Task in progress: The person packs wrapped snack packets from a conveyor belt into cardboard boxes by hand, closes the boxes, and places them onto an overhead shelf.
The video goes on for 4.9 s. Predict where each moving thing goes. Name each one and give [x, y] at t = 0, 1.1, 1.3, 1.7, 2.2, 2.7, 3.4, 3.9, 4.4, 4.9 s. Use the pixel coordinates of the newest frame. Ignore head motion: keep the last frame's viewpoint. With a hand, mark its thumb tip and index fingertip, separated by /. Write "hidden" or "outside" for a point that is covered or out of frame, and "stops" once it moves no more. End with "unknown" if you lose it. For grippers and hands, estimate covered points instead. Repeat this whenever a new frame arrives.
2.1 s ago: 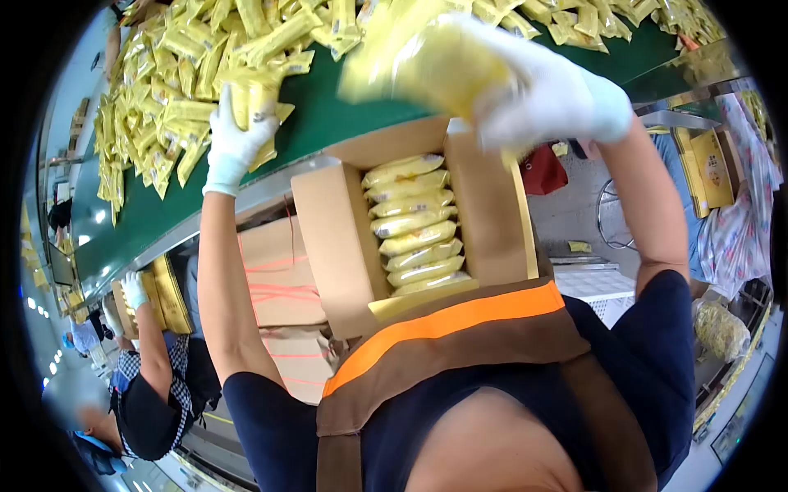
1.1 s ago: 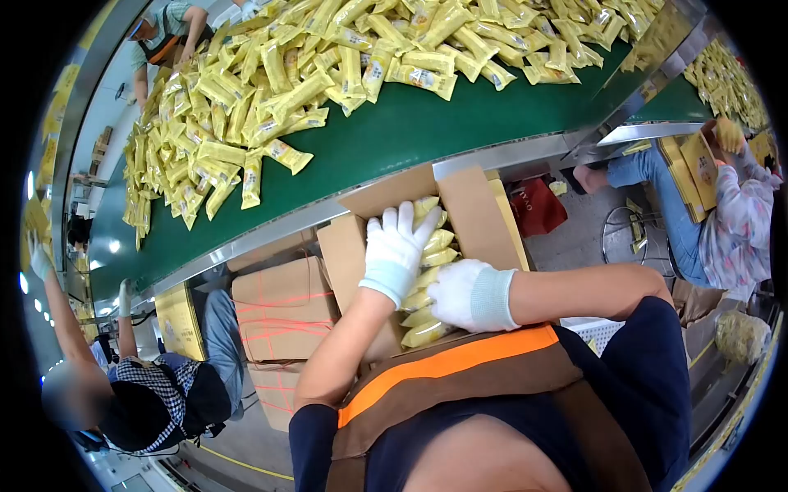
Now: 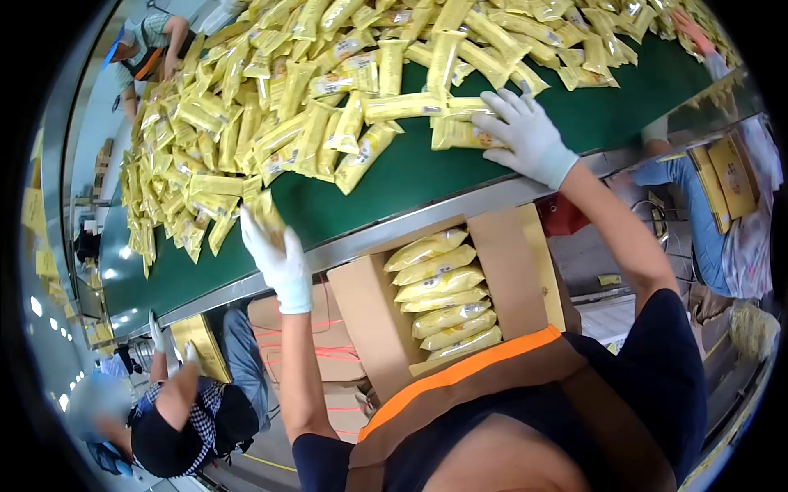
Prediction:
yellow cardboard box: [441, 293] [441, 293] [441, 293] [441, 293] [441, 293] [441, 293] [260, 338] hidden hidden hidden
bunch of yellow snack packets: [470, 125] [411, 114] [377, 135] [504, 142] [427, 334] [439, 359] hidden hidden hidden hidden
bunch of yellow snack packets: [265, 219] [379, 163] [376, 178] [390, 174] [288, 237] [439, 275] hidden hidden hidden hidden
left hand: [285, 232]/[243, 207] [375, 178]/[362, 146] [377, 187]/[369, 161] [395, 202]/[398, 155] [243, 223]/[274, 198] [439, 286]/[453, 247] [314, 303]/[303, 276] [411, 299]/[380, 271] stops
right hand: [488, 151]/[479, 123] [407, 130]/[420, 110] [373, 162]/[388, 123] [512, 172]/[507, 109] [461, 346]/[406, 314] [478, 367]/[452, 349] outside unknown

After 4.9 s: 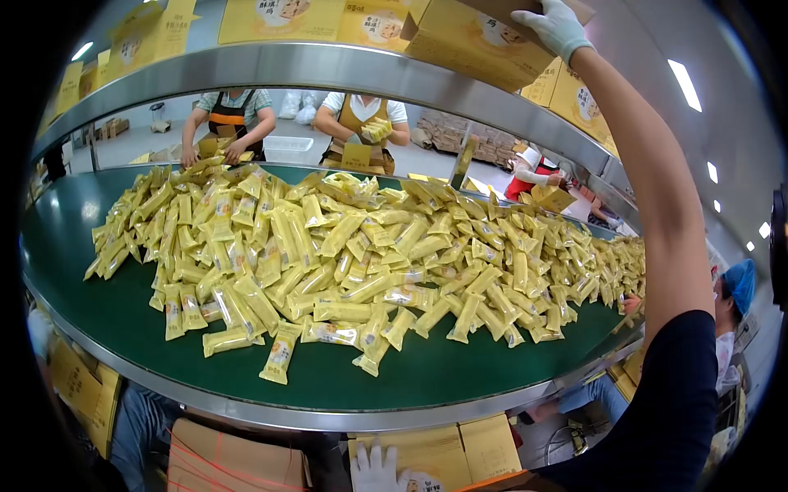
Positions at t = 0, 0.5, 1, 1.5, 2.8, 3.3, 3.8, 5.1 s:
yellow cardboard box: [483, 39] [532, 38] [455, 371] [413, 438] [366, 26] [345, 3] hidden hidden
yellow cardboard box: [437, 455] [437, 455] [437, 455] [437, 455] [437, 455] [437, 455] [434, 474] [516, 470]
left hand: [409, 473]/[392, 451] [419, 443]/[408, 409] [347, 360]/[366, 312] [352, 419]/[366, 388] [409, 384]/[414, 361] [409, 408]/[406, 384] [382, 489]/[367, 471] outside/[441, 424]
right hand: [517, 14]/[524, 3] [602, 27]/[596, 14] [521, 419]/[531, 398] [491, 455]/[481, 453] outside [437, 395]/[409, 382] [504, 464]/[509, 440] [565, 457]/[554, 458]

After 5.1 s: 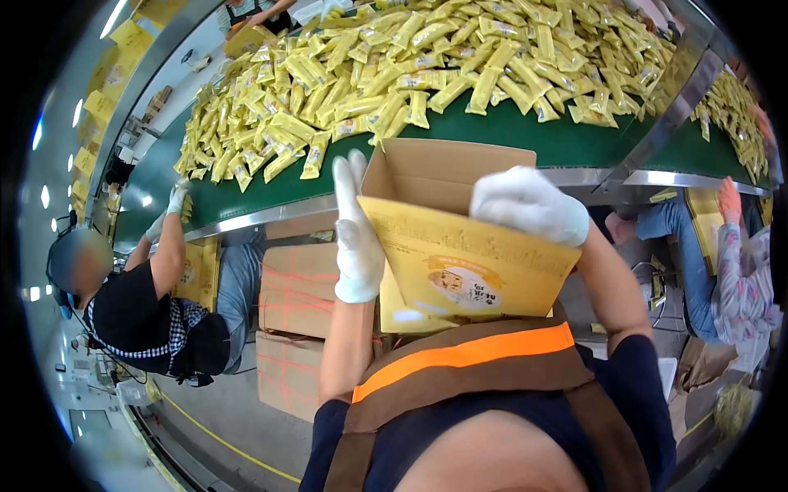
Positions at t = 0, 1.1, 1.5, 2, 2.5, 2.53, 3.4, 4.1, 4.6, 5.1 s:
yellow cardboard box: [456, 234] [455, 243] [442, 230] [456, 246] [465, 256] stops
bunch of yellow snack packets: hidden hidden hidden hidden hidden hidden [514, 147] [519, 103] [522, 125] [478, 107]
bunch of yellow snack packets: hidden hidden hidden hidden hidden hidden [400, 150] [432, 135] [389, 143] [392, 154]
left hand: [338, 223]/[344, 158] [374, 194]/[398, 180] [387, 254]/[383, 233] [421, 258]/[407, 214] [388, 170]/[373, 133] [382, 152]/[362, 120] [387, 148]/[395, 132] [427, 148]/[438, 116] [394, 152]/[382, 129] [393, 171]/[382, 140]
right hand: [481, 218]/[476, 220] [527, 239]/[507, 223] [461, 314]/[454, 301] [484, 271]/[481, 232] [520, 140]/[522, 115] [522, 110]/[525, 92] [523, 122]/[515, 98] [522, 99]/[528, 92] [522, 140]/[535, 127] [471, 121]/[488, 98]

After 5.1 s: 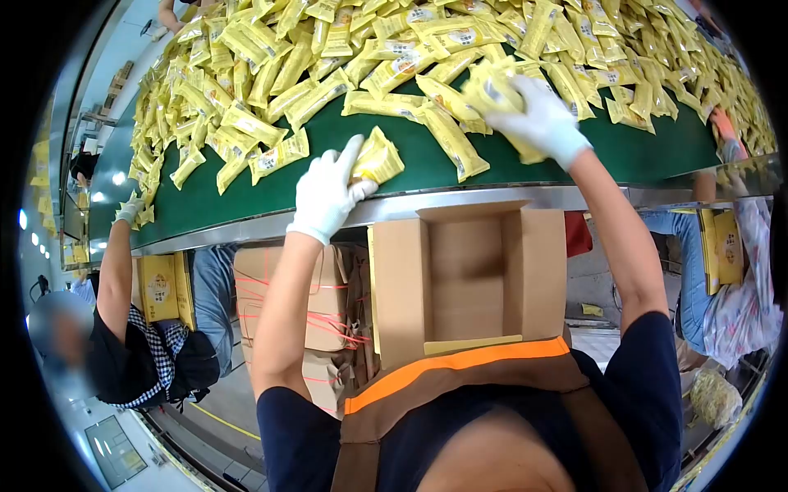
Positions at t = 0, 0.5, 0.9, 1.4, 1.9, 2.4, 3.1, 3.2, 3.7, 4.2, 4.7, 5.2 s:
bunch of yellow snack packets: [502, 101] [571, 149] [532, 98] [565, 144] [568, 145] [553, 145] [451, 325] [447, 333] [459, 336] [466, 321] [473, 306] [473, 306]
bunch of yellow snack packets: [373, 160] [400, 115] [399, 122] [401, 144] [411, 96] [352, 156] [470, 265] [477, 265] [486, 264] [472, 241] [475, 246] [475, 246]
left hand: [375, 186]/[358, 139] [400, 140]/[398, 93] [403, 150]/[392, 108] [401, 178]/[392, 114] [418, 121]/[398, 68] [360, 191]/[322, 128] [438, 310]/[472, 224] [444, 301]/[487, 229] [466, 299]/[500, 237] [469, 280]/[486, 265] [455, 170]/[458, 140] [364, 157]/[327, 119]
right hand: [489, 118]/[512, 80] [564, 163]/[574, 130] [509, 91]/[536, 77] [564, 165]/[584, 119] [567, 172]/[574, 110] [558, 173]/[556, 102] [443, 335]/[422, 300] [458, 335]/[435, 307] [479, 359]/[458, 335] [479, 344]/[455, 335] [432, 81]/[435, 50] [552, 135]/[552, 106]

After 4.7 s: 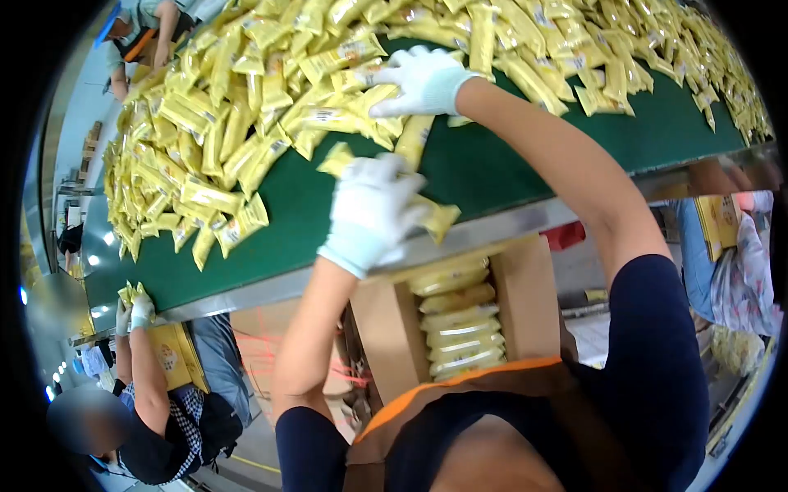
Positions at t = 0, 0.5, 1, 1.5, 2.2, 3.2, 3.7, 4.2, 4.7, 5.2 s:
bunch of yellow snack packets: hidden [502, 105] [471, 101] [503, 124] [445, 117] [436, 154] [489, 171] [451, 352] [445, 369] [471, 341]
bunch of yellow snack packets: hidden [301, 216] [401, 181] [346, 193] [409, 167] [359, 148] [374, 159] [276, 246] [464, 298] [476, 290]
left hand: [419, 215]/[416, 181] [324, 216]/[279, 183] [395, 214]/[395, 168] [336, 215]/[325, 183] [408, 201]/[412, 145] [365, 190]/[338, 125] [386, 204]/[365, 126] [215, 286]/[252, 232] [461, 366]/[483, 294] [470, 327]/[504, 296]
right hand: [377, 117]/[376, 78] [522, 146]/[517, 113] [482, 130]/[497, 92] [508, 161]/[521, 114] [457, 150]/[464, 105] [463, 184]/[448, 136] [507, 204]/[478, 130] [480, 373]/[430, 356] [473, 390]/[434, 376] [520, 357]/[488, 330]

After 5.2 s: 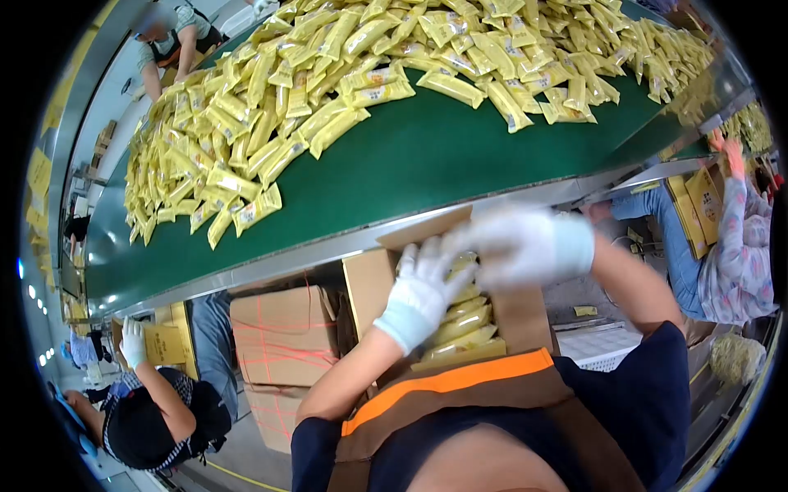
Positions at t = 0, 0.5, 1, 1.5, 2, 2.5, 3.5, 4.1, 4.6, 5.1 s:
yellow cardboard box: [446, 295] [446, 295] [446, 295] [446, 295] [446, 295] [446, 295] [419, 286] [342, 133] hidden hidden
bunch of yellow snack packets: [456, 273] [438, 267] [438, 267] [438, 267] [438, 267] hidden hidden hidden hidden hidden
bunch of yellow snack packets: hidden [336, 126] [450, 170] [427, 106] [445, 210] [435, 337] [434, 338] hidden hidden hidden
bunch of yellow snack packets: [257, 209] [285, 192] [358, 174] [335, 148] [301, 230] [457, 263] [433, 287] hidden hidden hidden
left hand: [448, 297]/[475, 263] [287, 193]/[263, 180] [355, 195]/[344, 169] [340, 172]/[320, 144] [288, 229]/[302, 206] [440, 275]/[451, 235] [370, 297]/[365, 274] [399, 312]/[383, 290] [387, 310]/[366, 286] [367, 298]/[343, 281]
right hand: [477, 280]/[449, 258] [343, 121]/[352, 91] [463, 185]/[452, 142] [443, 115]/[428, 80] [473, 252]/[437, 165] [477, 353]/[442, 339] [496, 304]/[485, 300] [606, 318]/[656, 310] unknown

